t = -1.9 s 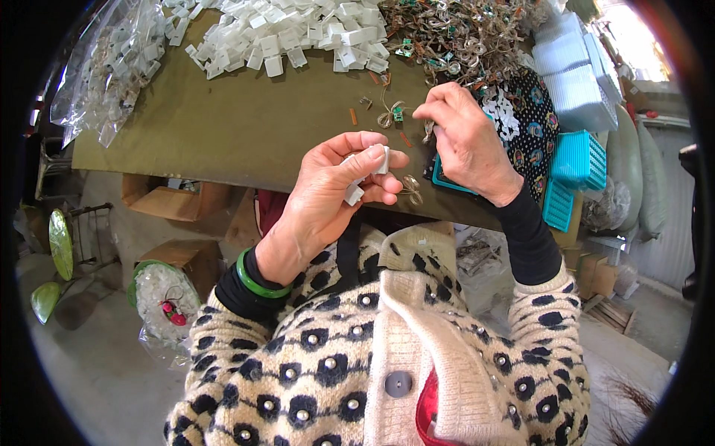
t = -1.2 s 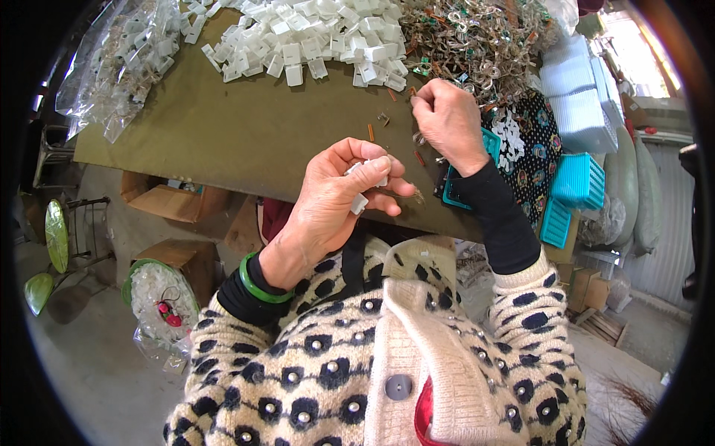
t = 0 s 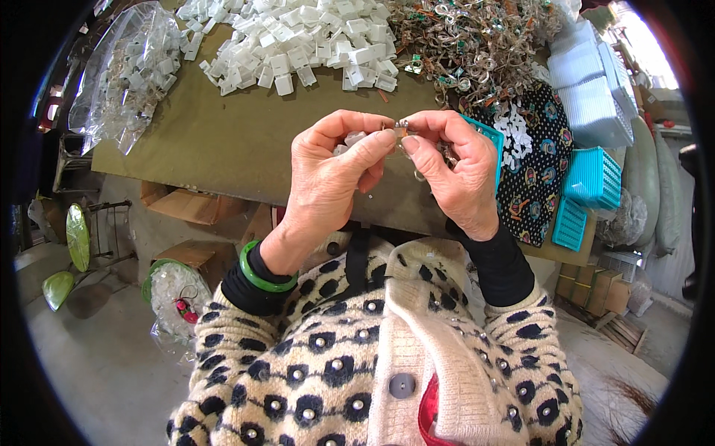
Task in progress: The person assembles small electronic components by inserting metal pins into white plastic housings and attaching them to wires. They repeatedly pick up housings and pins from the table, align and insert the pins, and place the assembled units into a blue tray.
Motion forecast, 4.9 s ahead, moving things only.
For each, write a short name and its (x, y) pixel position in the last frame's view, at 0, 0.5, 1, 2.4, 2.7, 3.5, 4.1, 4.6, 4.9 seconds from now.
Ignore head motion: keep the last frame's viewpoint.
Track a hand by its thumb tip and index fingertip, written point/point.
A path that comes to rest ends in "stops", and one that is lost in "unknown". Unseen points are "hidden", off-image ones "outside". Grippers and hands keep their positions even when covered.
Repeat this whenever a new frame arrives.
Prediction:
white hinged plastic housing: hidden hidden hidden (382, 121) (395, 133) (390, 129) (384, 129) (380, 125) (378, 117)
small green circuit board with coiled wires: (400, 127) (386, 153) (376, 146) (411, 133) (414, 144) (402, 150) (393, 140) (390, 134) (391, 125)
bunch of closed white housings with wires: (353, 142) (353, 194) (347, 188) (354, 165) (360, 166) (354, 159) (351, 156) (362, 172) (366, 166)
left hand: (388, 135)/(390, 127) (361, 142)/(369, 156) (358, 136)/(365, 147) (378, 146)/(383, 119) (392, 161)/(389, 135) (393, 158)/(387, 140) (388, 142)/(376, 134) (378, 136)/(373, 134) (379, 125)/(380, 114)
right hand: (408, 138)/(408, 132) (403, 162)/(401, 160) (392, 148)/(394, 144) (422, 140)/(423, 137) (426, 148)/(427, 148) (416, 161)/(416, 152) (409, 150)/(408, 148) (406, 142)/(415, 143) (411, 140)/(417, 134)

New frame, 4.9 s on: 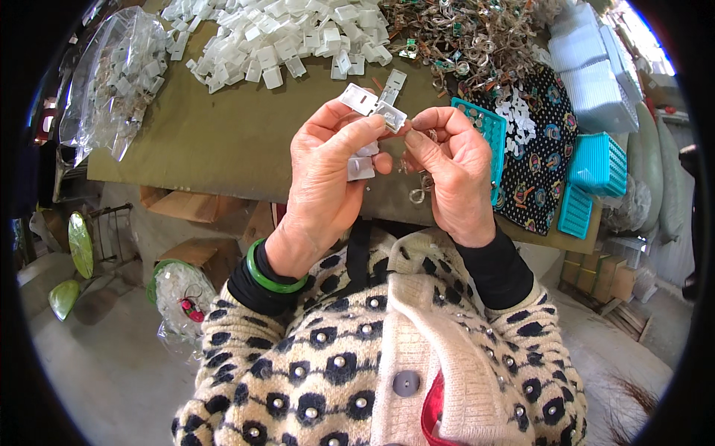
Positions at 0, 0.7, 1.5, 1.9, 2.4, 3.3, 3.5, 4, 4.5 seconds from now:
white hinged plastic housing: (373, 107) (407, 113) (383, 94) (411, 127) (435, 133) (442, 139) (439, 138) (441, 138) (443, 128)
small green circuit board with coiled wires: (387, 116) (411, 126) (410, 134) (409, 138) (431, 145) (436, 150) (432, 150) (435, 149) (438, 140)
bunch of closed white housings with wires: (362, 161) (370, 148) (360, 146) (386, 171) (400, 167) (406, 156) stops
small stack of silver button batteries: hidden hidden hidden hidden (475, 139) (447, 148) (441, 150) (444, 133) (445, 140)
left hand: (374, 116)/(376, 104) (406, 133)/(403, 118) (369, 107)/(376, 95) (406, 141)/(409, 126) (432, 151)/(432, 132) (438, 164)/(435, 139) (435, 160)/(434, 139) (438, 159)/(434, 138) (443, 148)/(438, 129)
right hand: (410, 130)/(416, 123) (418, 134)/(416, 117) (492, 122)/(486, 115) (495, 130)/(496, 127) (483, 138)/(486, 134) (449, 157)/(456, 147) (447, 158)/(451, 148) (462, 153)/(455, 133) (455, 144)/(456, 138)

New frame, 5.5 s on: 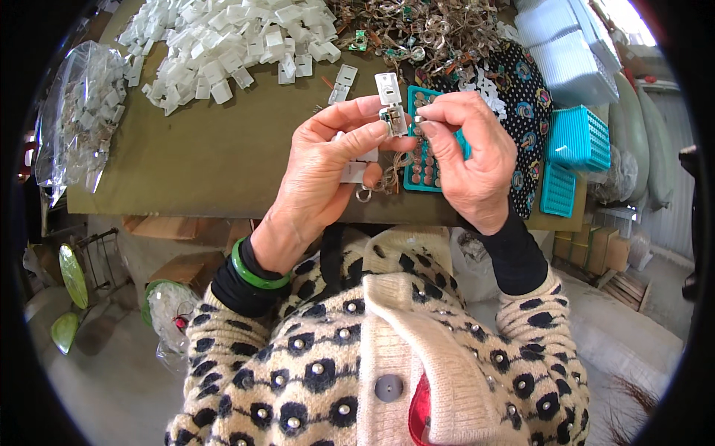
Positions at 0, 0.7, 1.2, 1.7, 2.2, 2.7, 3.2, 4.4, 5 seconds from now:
white hinged plastic housing: (392, 106) (387, 109) (399, 113) (396, 110) (385, 125) (378, 138) (367, 143) (382, 139) (383, 141)
small green circuit board with coiled wires: (388, 117) (382, 120) (390, 128) (388, 126) (376, 131) (365, 136) hidden hidden hidden
bunch of closed white housings with wires: (355, 163) (353, 169) (348, 159) (348, 161) (349, 174) (343, 182) (356, 182) (354, 174) (351, 177)
small stack of silver button batteries: (419, 119) (394, 124) (399, 135) (391, 135) (383, 136) (381, 144) hidden hidden hidden
left hand: (378, 123)/(385, 102) (372, 129)/(381, 111) (378, 135)/(382, 116) (381, 136)/(382, 116) (363, 133)/(373, 119) (352, 139)/(358, 129) (356, 131)/(359, 138) (360, 134)/(371, 117) (363, 140)/(374, 121)
right hand: (427, 124)/(430, 114) (402, 125)/(408, 114) (402, 134)/(412, 121) (398, 122)/(389, 100) (398, 115)/(397, 95) (364, 153)/(360, 124) (355, 154)/(362, 116) (479, 129)/(485, 129) (487, 128)/(488, 125)

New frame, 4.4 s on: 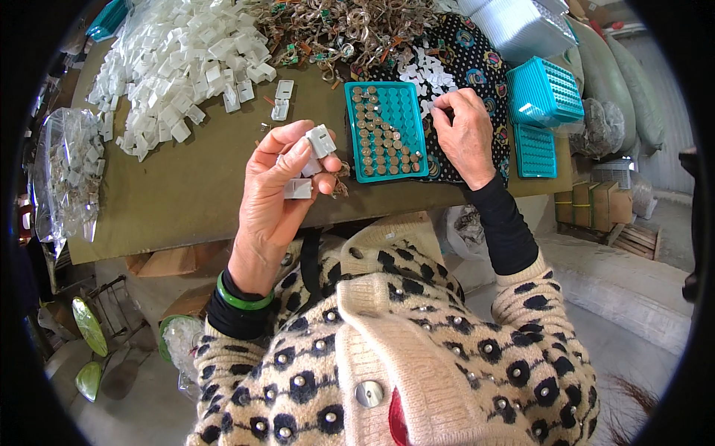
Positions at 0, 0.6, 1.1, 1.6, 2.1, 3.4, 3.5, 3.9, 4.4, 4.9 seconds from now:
bunch of closed white housings with wires: (301, 182) (300, 185) (300, 190) (303, 184) (309, 184) (217, 177) (210, 177) (221, 174) (255, 173) (243, 168)
small white plastic tab: hidden (425, 104) (328, 138) (327, 139) (337, 144) hidden hidden hidden hidden hidden
left hand: (297, 143)/(307, 124) (301, 147)/(311, 127) (300, 139)/(314, 125) (311, 142)/(323, 133) (319, 138)/(330, 130) (188, 137)/(198, 127) (182, 139)/(191, 129) (195, 135)/(205, 130) (244, 129)/(246, 130) (227, 126)/(233, 126)
right hand: (435, 109)/(441, 108) (434, 105)/(433, 102) (341, 133)/(333, 127) (343, 143)/(335, 138) (349, 143)/(344, 139) (283, 164)/(279, 157) (287, 164)/(283, 150) (285, 173)/(280, 145) (323, 120)/(321, 108) (319, 163)/(307, 134)

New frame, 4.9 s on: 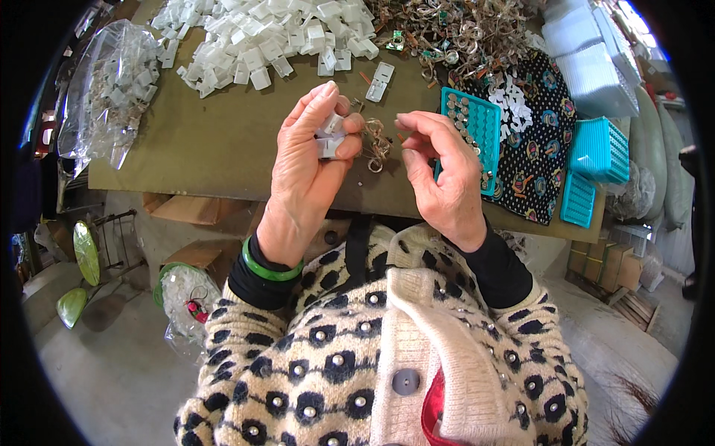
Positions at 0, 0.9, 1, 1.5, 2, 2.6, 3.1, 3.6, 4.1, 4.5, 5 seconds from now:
bunch of closed white housings with wires: (330, 136) (338, 165) (333, 161) (319, 146) (357, 171) (345, 185) (348, 198) (195, 182) hidden hidden hidden
small green circuit board with coiled wires: hidden (413, 132) (413, 131) (406, 132) (408, 133) (406, 140) (401, 146) (418, 140) (426, 138) (419, 119) (385, 139)
left hand: (325, 88)/(330, 90) (357, 125)/(352, 120) (344, 117)/(340, 112) (344, 118)/(343, 108) (392, 153)/(392, 153) (364, 139)/(371, 140) (381, 186)/(378, 183) (208, 138)/(215, 130) (100, 78)/(92, 64) (367, 160)/(364, 143) (383, 158)/(374, 149)
right hand: (405, 154)/(405, 123) (425, 125)/(416, 120) (426, 126)/(418, 119) (416, 137)/(410, 121) (420, 138)/(413, 124) (418, 141)/(407, 128) (414, 145)/(401, 137) (434, 135)/(425, 128) (435, 130)/(426, 122) (432, 126)/(419, 119) (414, 149)/(401, 134)

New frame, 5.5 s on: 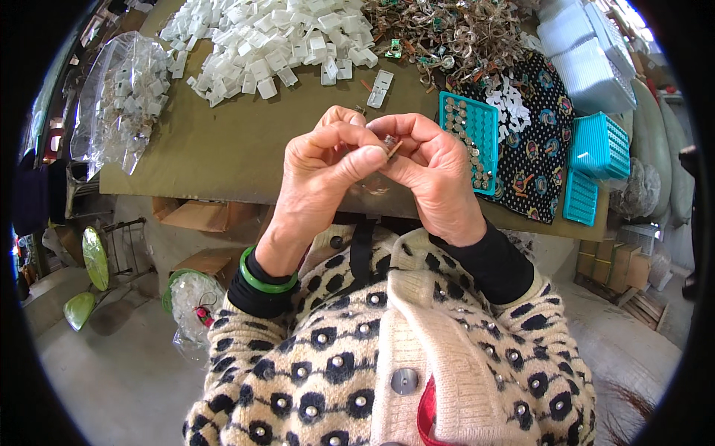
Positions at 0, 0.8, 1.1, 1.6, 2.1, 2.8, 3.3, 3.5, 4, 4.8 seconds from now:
small green circuit board with coiled wires: (392, 147) (385, 178) (372, 175) (394, 171) (418, 147) (421, 129) (435, 116) (426, 122) (417, 139) (410, 144)
white hinged plastic housing: (380, 88) (380, 88) (380, 88) (380, 88) (401, 99) (413, 118) (415, 136) (412, 145) (395, 127) (395, 131)
left hand: (379, 153)/(377, 153) (363, 165)/(369, 175) (349, 163)/(355, 173) (372, 135)/(368, 133) (384, 111)/(383, 99) (385, 115)/(400, 101) (421, 150)/(420, 127) (410, 156)/(419, 133) (387, 154)/(389, 122) (403, 152)/(395, 134)
right hand: (376, 158)/(375, 131) (402, 180)/(404, 176) (405, 174)/(403, 176) (402, 183)/(403, 173) (430, 153)/(425, 145) (434, 135)/(431, 128) (446, 123)/(439, 113) (443, 128)/(438, 118) (429, 146)/(431, 142) (421, 159)/(427, 150)

